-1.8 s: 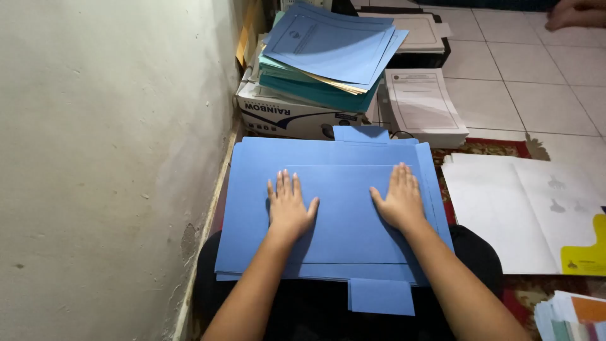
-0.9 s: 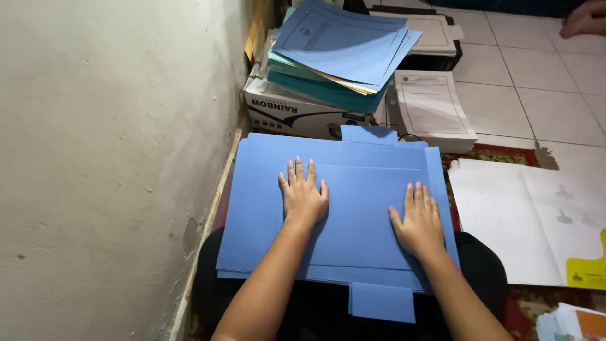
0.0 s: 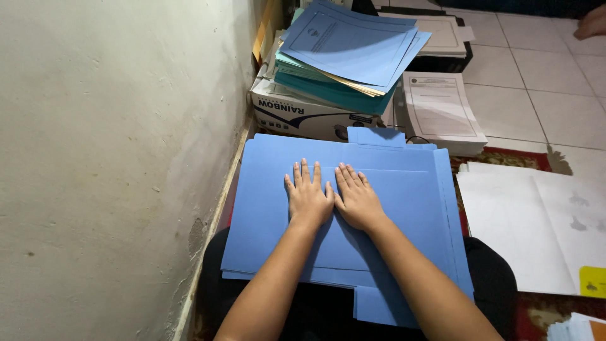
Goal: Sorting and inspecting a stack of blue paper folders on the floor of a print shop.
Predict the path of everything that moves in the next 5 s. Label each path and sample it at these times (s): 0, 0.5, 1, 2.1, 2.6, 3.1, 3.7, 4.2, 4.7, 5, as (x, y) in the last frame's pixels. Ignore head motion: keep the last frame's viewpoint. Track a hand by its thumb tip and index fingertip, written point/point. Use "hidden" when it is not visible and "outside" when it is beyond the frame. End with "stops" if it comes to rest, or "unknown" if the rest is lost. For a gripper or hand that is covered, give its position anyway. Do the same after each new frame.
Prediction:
left hand: (329, 185)/(317, 165) (329, 184)/(316, 165) (337, 184)/(335, 167) (323, 194)/(303, 172) (349, 212)/(342, 185) (308, 221)/(288, 198) (348, 189)/(340, 168) (335, 182)/(326, 163) (320, 177)/(311, 160) (320, 177)/(308, 159)
right hand: (334, 196)/(337, 171) (392, 189)/(415, 173) (355, 195)/(370, 173) (391, 199)/(416, 181) (358, 207)/(370, 183) (394, 241)/(421, 213) (350, 190)/(363, 167) (371, 179)/(396, 162) (389, 181)/(415, 165) (396, 184)/(423, 171)

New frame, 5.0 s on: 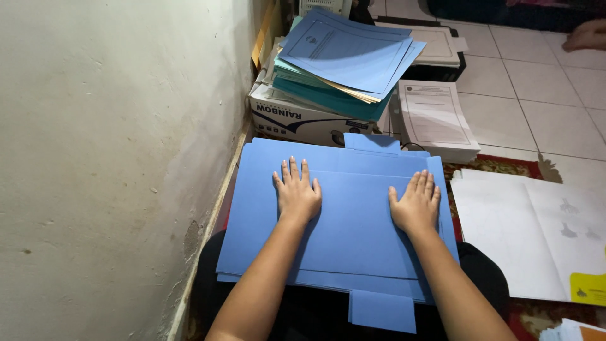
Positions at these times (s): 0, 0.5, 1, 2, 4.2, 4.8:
left hand: (316, 181)/(304, 163) (315, 181)/(303, 163) (316, 218)/(307, 196) (330, 191)/(304, 173) (321, 190)/(306, 170) (321, 189)/(305, 168)
right hand: (390, 189)/(417, 176) (321, 199)/(331, 174) (393, 206)/(416, 190) (387, 200)/(413, 182) unknown

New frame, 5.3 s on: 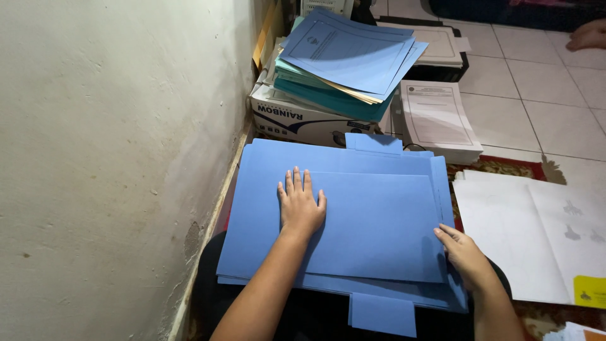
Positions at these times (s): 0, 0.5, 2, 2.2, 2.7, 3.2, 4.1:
folded blue paper folder with printed cover: (363, 225) (364, 224) (340, 204) (362, 174) (370, 166) (374, 63) (354, 48)
left hand: (322, 192)/(306, 170) (321, 192)/(305, 170) (329, 223)/(321, 208) (321, 215)/(336, 197) (341, 193)/(339, 188) (346, 191)/(343, 177) (344, 185)/(343, 172)
right hand: (437, 229)/(440, 223) (433, 230)/(440, 223) (396, 252)/(398, 229) (415, 248)/(433, 230) (416, 230)/(430, 214) (418, 116)/(428, 101) (401, 221)/(398, 211)

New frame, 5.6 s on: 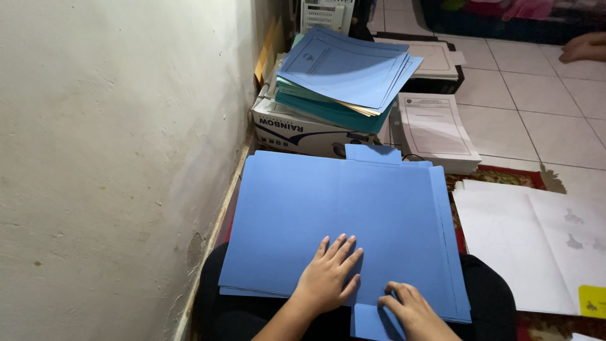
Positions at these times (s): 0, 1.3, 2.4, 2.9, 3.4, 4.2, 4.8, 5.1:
unfolded blue paper folder with flaps: (339, 225) (335, 216) (333, 211) stops
left hand: (359, 278)/(362, 249) (362, 268)/(362, 268) (355, 261)/(356, 250) (355, 260)/(356, 244) stops
right hand: outside/(374, 304) (392, 264)/(393, 273) (367, 273)/(375, 242) (355, 274)/(363, 242) (356, 274)/(364, 242) (365, 266)/(383, 238) (360, 260)/(382, 232) (378, 261)/(406, 235)

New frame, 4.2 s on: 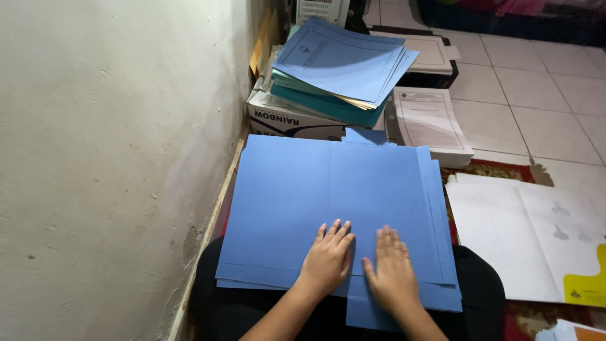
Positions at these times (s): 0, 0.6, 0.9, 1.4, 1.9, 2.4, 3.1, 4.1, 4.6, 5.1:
left hand: (350, 251)/(354, 236) (352, 252)/(354, 236) (351, 251)/(354, 236) (352, 251)/(353, 237) (352, 252)/(354, 237) (353, 252)/(356, 235) (362, 266)/(366, 240) (356, 257)/(361, 236) (365, 281)/(371, 253) (363, 261)/(364, 266)
right hand: (362, 258)/(380, 230) (357, 252)/(380, 224) (375, 252)/(403, 227) (360, 253)/(382, 224) (356, 251)/(372, 223) (366, 249)/(384, 224) (368, 248)/(387, 223) (364, 244)/(383, 219) (395, 250)/(420, 227) (438, 255)/(452, 236)

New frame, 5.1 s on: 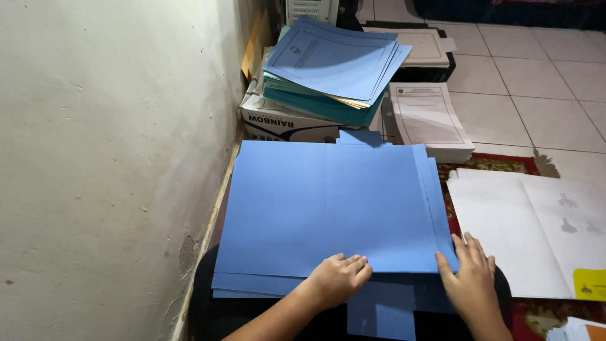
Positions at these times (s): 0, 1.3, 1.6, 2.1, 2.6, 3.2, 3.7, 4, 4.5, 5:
unfolded blue paper folder with flaps: (325, 204) (305, 212) (303, 219) (293, 201) (252, 224) (262, 222) (273, 223) (276, 229) (290, 216) (293, 217)
left hand: (361, 266)/(362, 272) (338, 283)/(365, 275) (342, 296)/(360, 285) (328, 262)/(342, 251) (311, 288)/(315, 259) (321, 287)/(340, 271) (334, 280)/(348, 261) (349, 294)/(363, 278) (341, 293)/(362, 268) (351, 301)/(374, 286)
right hand: (438, 256)/(453, 236) (419, 246)/(401, 239) (415, 254)/(403, 233) (398, 256)/(394, 232) (363, 260)/(370, 220) (367, 274)/(359, 246) (382, 259)/(375, 235) (388, 258)/(391, 226) (380, 273)/(386, 238) (376, 254)/(384, 225)

